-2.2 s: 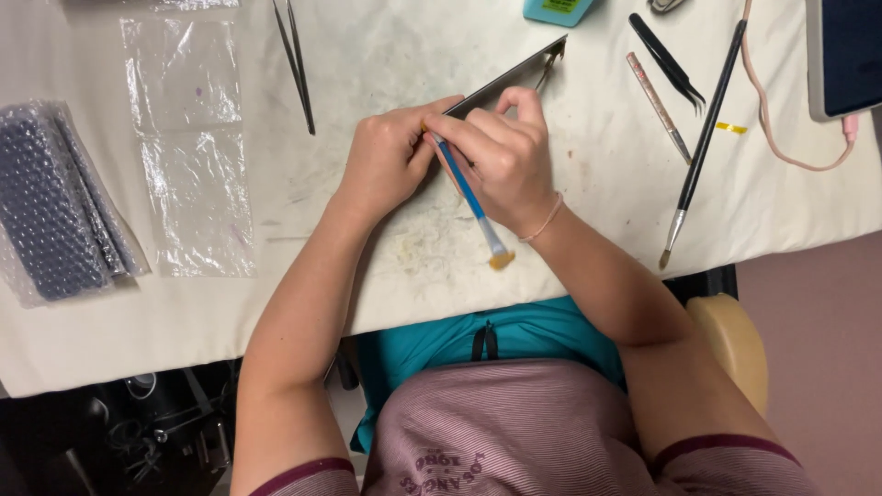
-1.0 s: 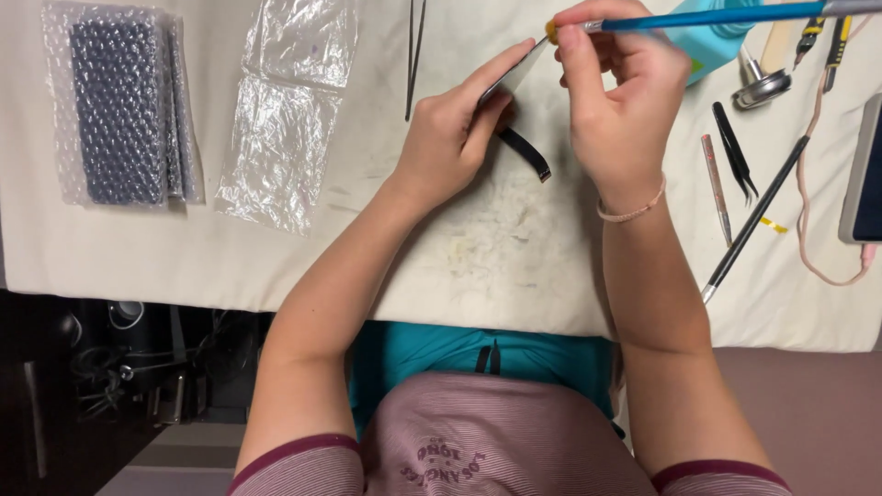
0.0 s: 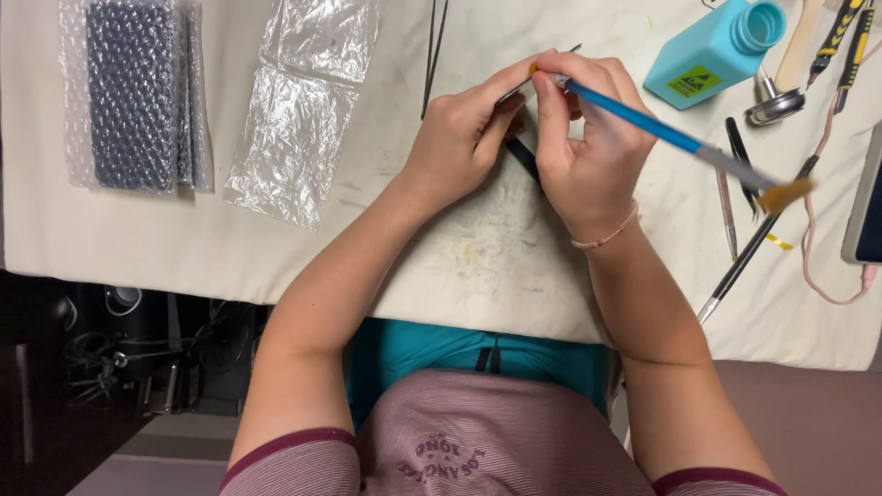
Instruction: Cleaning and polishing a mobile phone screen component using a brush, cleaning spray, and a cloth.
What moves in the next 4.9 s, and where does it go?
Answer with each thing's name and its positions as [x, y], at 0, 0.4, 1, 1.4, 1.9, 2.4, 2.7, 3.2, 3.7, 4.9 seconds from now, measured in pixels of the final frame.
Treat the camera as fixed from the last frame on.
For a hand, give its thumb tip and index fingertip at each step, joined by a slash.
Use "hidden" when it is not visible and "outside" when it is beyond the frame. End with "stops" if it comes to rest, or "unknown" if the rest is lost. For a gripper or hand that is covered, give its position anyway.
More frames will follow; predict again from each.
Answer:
blue double-ended brush: [661, 131] [740, 56] [698, 111] [689, 103] [633, 159] [739, 66] [683, 32] [719, 88] [613, 174] [728, 43]
right hand: [549, 70]/[541, 63] [596, 42]/[583, 50] [570, 60]/[559, 64] [536, 90]/[525, 85] [538, 85]/[530, 80] [602, 48]/[587, 50] [608, 33]/[596, 52] [569, 67]/[551, 76] [519, 98]/[508, 96] [583, 58]/[571, 68]

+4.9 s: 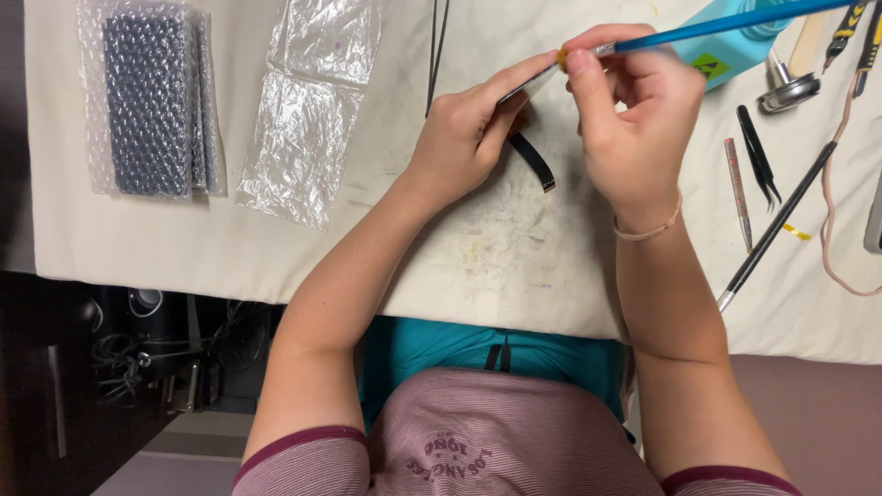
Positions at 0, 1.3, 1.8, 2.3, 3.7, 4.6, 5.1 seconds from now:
black phone screen with flex cable: [533, 79] [535, 130] [530, 118] [529, 116] [532, 115] [533, 108] [536, 117]
blue double-ended brush: [724, 25] [711, 199] [651, 158] stops
small light blue cloth: hidden hidden hidden hidden hidden [507, 138] [524, 154]
left hand: [516, 102]/[549, 60] [514, 192]/[509, 63] [510, 182]/[507, 50] [506, 180]/[506, 50] [502, 190]/[502, 49] [500, 195]/[502, 61] [501, 193]/[499, 71]
right hand: [579, 47]/[568, 58] [658, 251]/[674, 283] [609, 11]/outside unknown

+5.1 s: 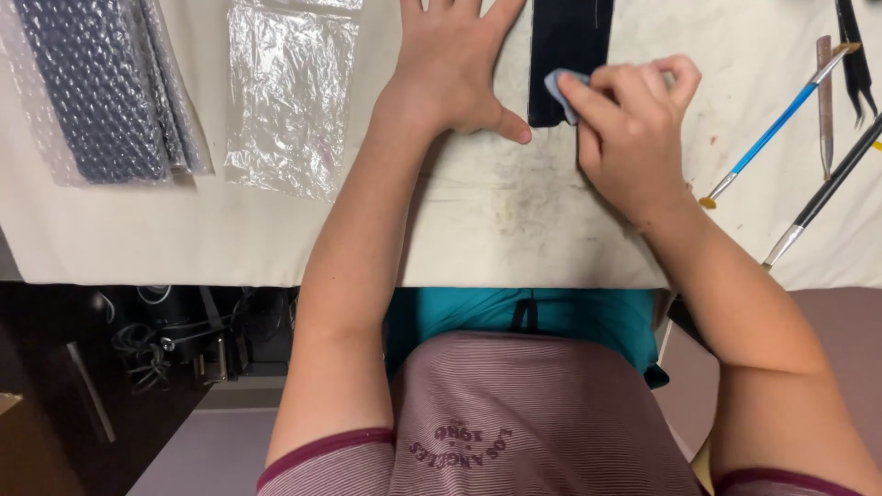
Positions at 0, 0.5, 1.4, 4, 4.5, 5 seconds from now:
small light blue cloth: [562, 92] [547, 116] hidden [539, 37] [525, 101] [569, 53]
right hand: [576, 90]/[552, 85] [570, 113]/[538, 111] unknown

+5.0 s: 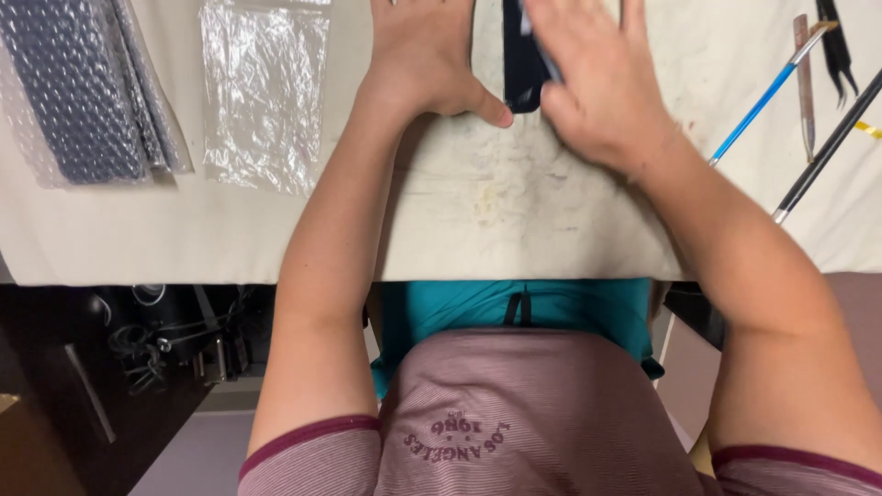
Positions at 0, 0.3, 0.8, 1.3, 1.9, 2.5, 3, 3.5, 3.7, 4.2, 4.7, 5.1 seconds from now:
black phone screen with flex cable: [540, 30] [540, 25] [541, 23] [540, 35] [540, 40] [534, 44] outside outside outside [649, 0] [627, 12] [608, 34]
small light blue cloth: [540, 48] [551, 49] [541, 79] hidden hidden hidden hidden [612, 118] stops
clear plastic bag: [263, 80] [263, 80] [263, 80] [263, 80] [263, 80] [263, 80] [263, 80] [305, 16] [338, 133] [418, 129] [421, 139] [427, 140]
right hand: [554, 91]/[539, 29] [576, 108]/[550, 20] [566, 143]/[543, 73] [590, 57]/[603, 35] [576, 32]/outside [573, 45]/outside [639, 5]/outside outside outside outside outside outside

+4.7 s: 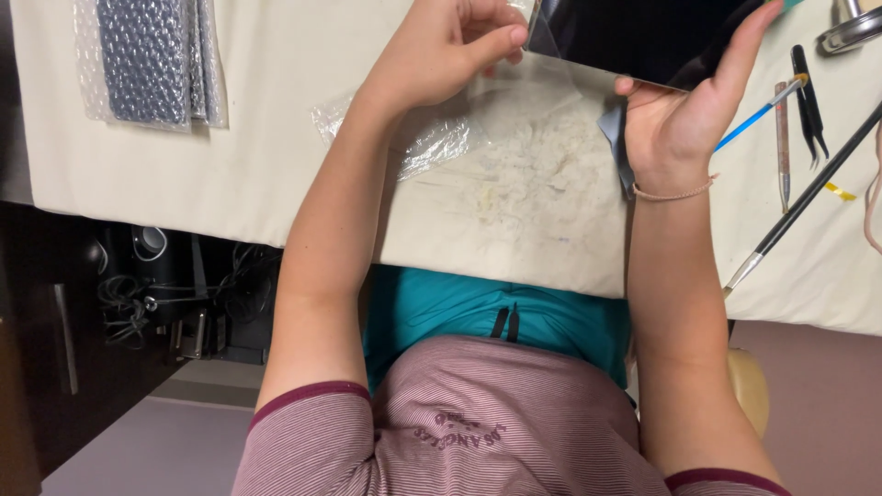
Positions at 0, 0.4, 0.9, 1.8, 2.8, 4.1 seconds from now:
black phone screen with flex cable: [639, 33] [621, 52] [621, 60] [631, 68] [604, 91] [643, 101]
clear plastic bag: [444, 118] [449, 120] [455, 118] [467, 118] [526, 129] [654, 79]
left hand: [524, 30]/[523, 48] [522, 27]/[517, 37] [523, 38]/[520, 50] [522, 37]/outside [559, 77]/[582, 59] [661, 1]/[654, 3]
right hand: [772, 10]/outside [751, 7]/outside [749, 8]/outside [769, 69]/[675, 69] [606, 80]/[608, 77] [762, 33]/[731, 57]

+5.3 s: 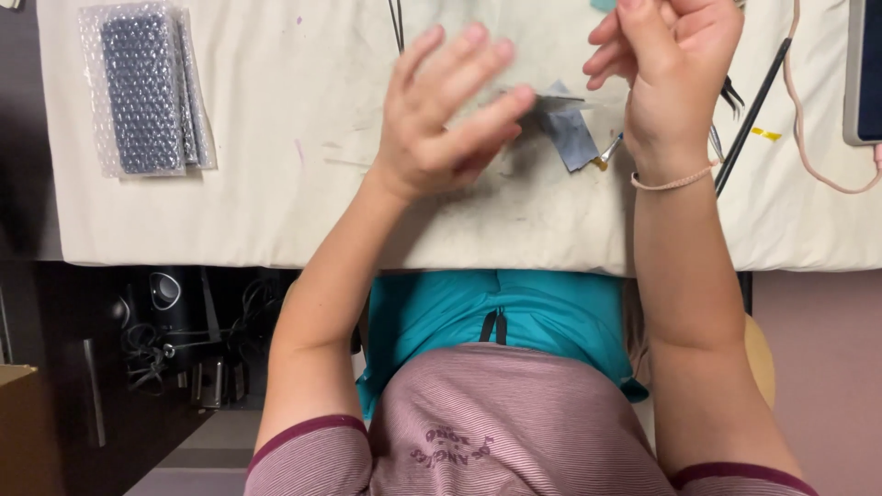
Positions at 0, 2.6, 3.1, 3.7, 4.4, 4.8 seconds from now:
bubble wrap sleeve: [134, 91] [134, 91] [104, 79] [96, 62] [472, 25] [461, 42]
dark phone screen panel: [142, 94] [142, 94] [110, 74] [101, 62] [486, 24] [520, 40]
right hand: outside/[614, 10] [514, 57]/[509, 58] [517, 56]/[511, 53] [530, 50]/[530, 38] [543, 49]/[548, 36] [569, 36]/[577, 36]

